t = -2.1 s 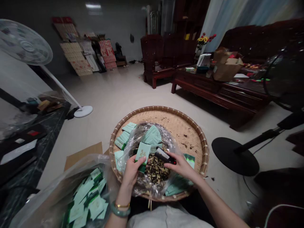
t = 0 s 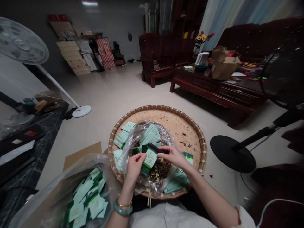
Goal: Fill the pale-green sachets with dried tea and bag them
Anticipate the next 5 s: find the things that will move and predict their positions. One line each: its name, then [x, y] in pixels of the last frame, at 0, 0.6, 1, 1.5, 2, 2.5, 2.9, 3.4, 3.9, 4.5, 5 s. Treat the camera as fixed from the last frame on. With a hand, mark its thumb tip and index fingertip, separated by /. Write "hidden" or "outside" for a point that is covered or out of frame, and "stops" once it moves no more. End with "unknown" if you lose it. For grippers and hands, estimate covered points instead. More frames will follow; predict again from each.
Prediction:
black handheld heat sealer: [161, 150] [166, 150] [161, 150] [164, 162] stops
pale-green sachet: [149, 161] [146, 158] [149, 162] [149, 160] [155, 165] [116, 166] [84, 171] hidden hidden hidden hidden
pale-green sachet: hidden hidden hidden [151, 148] [151, 148] [149, 148] [152, 143] [153, 153] [154, 152] [156, 153] [154, 154]
left hand: [148, 154]/[148, 154] [143, 153]/[144, 153] [147, 156]/[147, 157] [145, 156]/[146, 158] [150, 161]/[150, 163] [105, 164]/[111, 155] [63, 188]/[87, 150] [149, 153]/[150, 151] [152, 156]/[153, 154] [148, 153]/[150, 151] [153, 161]/[151, 147]
right hand: [156, 155]/[155, 152] [161, 155]/[160, 149] [157, 154]/[157, 151] [160, 154]/[158, 150] [160, 147]/[158, 157] [160, 146]/[159, 147] [160, 145]/[162, 147] [163, 147]/[160, 142] [159, 148]/[160, 148] [156, 154]/[154, 157] [157, 152]/[153, 158]

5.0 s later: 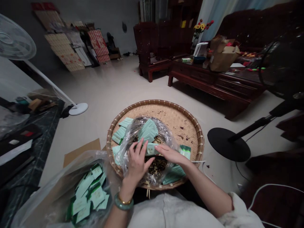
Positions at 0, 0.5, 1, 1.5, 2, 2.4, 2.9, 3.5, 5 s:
black handheld heat sealer: [159, 156] [159, 156] [161, 153] [167, 143] stops
pale-green sachet: [151, 149] [149, 151] [144, 148] [142, 149] [143, 149] [142, 149] [141, 149] [142, 149] [145, 149]
left hand: [150, 155]/[148, 142] [148, 155]/[148, 146] [143, 153]/[141, 145] [142, 153]/[139, 145] [142, 153]/[140, 145] [142, 153]/[140, 145] [141, 153]/[139, 145] [142, 153]/[139, 145] [146, 154]/[144, 144]
right hand: [154, 146]/[151, 153] [156, 146]/[151, 150] [163, 161]/[159, 146] [168, 151]/[167, 141] [162, 162]/[151, 149] [159, 158]/[153, 151] [159, 160]/[151, 148] [158, 154]/[154, 149] [154, 146]/[148, 142]

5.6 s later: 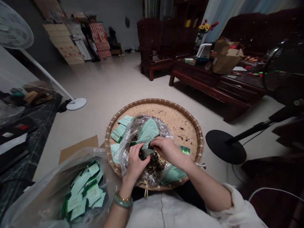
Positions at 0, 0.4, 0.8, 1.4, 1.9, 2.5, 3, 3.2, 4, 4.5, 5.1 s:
left hand: [147, 154]/[145, 144] [143, 152]/[139, 144] [144, 153]/[141, 144] [145, 154]/[141, 144] [144, 154]/[141, 145] [144, 155]/[142, 145] [145, 155]/[144, 145] [145, 155]/[142, 145] [146, 156]/[142, 144] [145, 157]/[145, 154] [153, 162]/[151, 156]
right hand: [155, 147]/[149, 148] [156, 150]/[150, 148] [164, 158]/[154, 148] [162, 159]/[157, 155] [158, 151]/[156, 148] [153, 146]/[151, 146] [145, 147]/[143, 148] [151, 141]/[150, 143] [150, 155]/[149, 153] [157, 148]/[154, 149] [152, 149]/[155, 149]

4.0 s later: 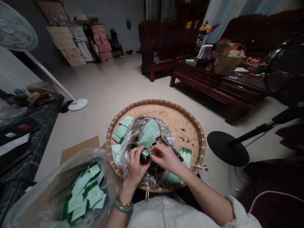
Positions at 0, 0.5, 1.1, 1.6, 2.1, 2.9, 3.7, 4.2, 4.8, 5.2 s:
black handheld heat sealer: [172, 149] [172, 149] [172, 149] [172, 149] [172, 149] [167, 146] [163, 149] [162, 147] [163, 151] [163, 150]
pale-green sachet: [146, 154] [148, 156] [150, 155] [150, 159] [150, 163] [147, 156] [149, 161] [150, 158] [149, 160] [147, 159]
left hand: [147, 158]/[144, 145] [147, 158]/[146, 155] [155, 164]/[153, 157] [150, 154]/[149, 152] [153, 158]/[153, 159] [154, 157]/[152, 155] [157, 162]/[154, 160] [151, 157]/[153, 156] [147, 155]/[148, 156] [146, 154]/[146, 156]
right hand: [152, 156]/[150, 154] [159, 149]/[155, 150] [153, 150]/[156, 150] [154, 152]/[157, 153] [155, 153]/[157, 155] [167, 152]/[166, 141] [162, 155]/[158, 149] [161, 151]/[158, 149] [161, 153]/[157, 153] [162, 154]/[159, 149]

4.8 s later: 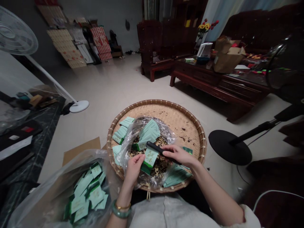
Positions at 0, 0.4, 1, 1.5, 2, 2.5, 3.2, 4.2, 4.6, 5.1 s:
black handheld heat sealer: [162, 152] [162, 150] [161, 149] [167, 143] [167, 144] [165, 147] [169, 148] stops
pale-green sachet: [149, 160] [148, 160] [149, 160] [118, 155] [99, 182] stops
pale-green sachet: [138, 146] [138, 146] [138, 146] [138, 146] [143, 143] [145, 144] [151, 157] [153, 153] stops
left hand: [147, 155]/[148, 156] [146, 155]/[146, 156] [146, 155]/[147, 157] [118, 152]/[123, 150] [142, 146]/[143, 139] [139, 145]/[141, 144] [148, 153]/[147, 150] [143, 148]/[149, 146] [152, 159]/[153, 147] [149, 158]/[151, 147]
right hand: [161, 154]/[157, 153] [162, 154]/[159, 149] [161, 152]/[159, 149] [168, 147]/[167, 142] [169, 151]/[168, 144] [168, 155]/[167, 146] [160, 147]/[155, 139] [157, 152]/[148, 156] [156, 150]/[150, 155] [161, 148]/[153, 150]

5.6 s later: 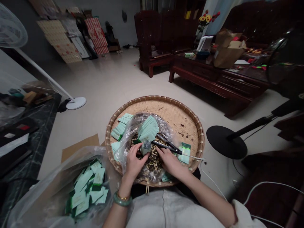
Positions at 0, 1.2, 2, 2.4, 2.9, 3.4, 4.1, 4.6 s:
right hand: [165, 162]/[155, 149] [160, 154]/[156, 150] [157, 156]/[155, 149] [156, 149]/[156, 147] [158, 143]/[155, 145] [159, 142]/[156, 143] [156, 145]/[150, 139] [158, 142]/[152, 137]

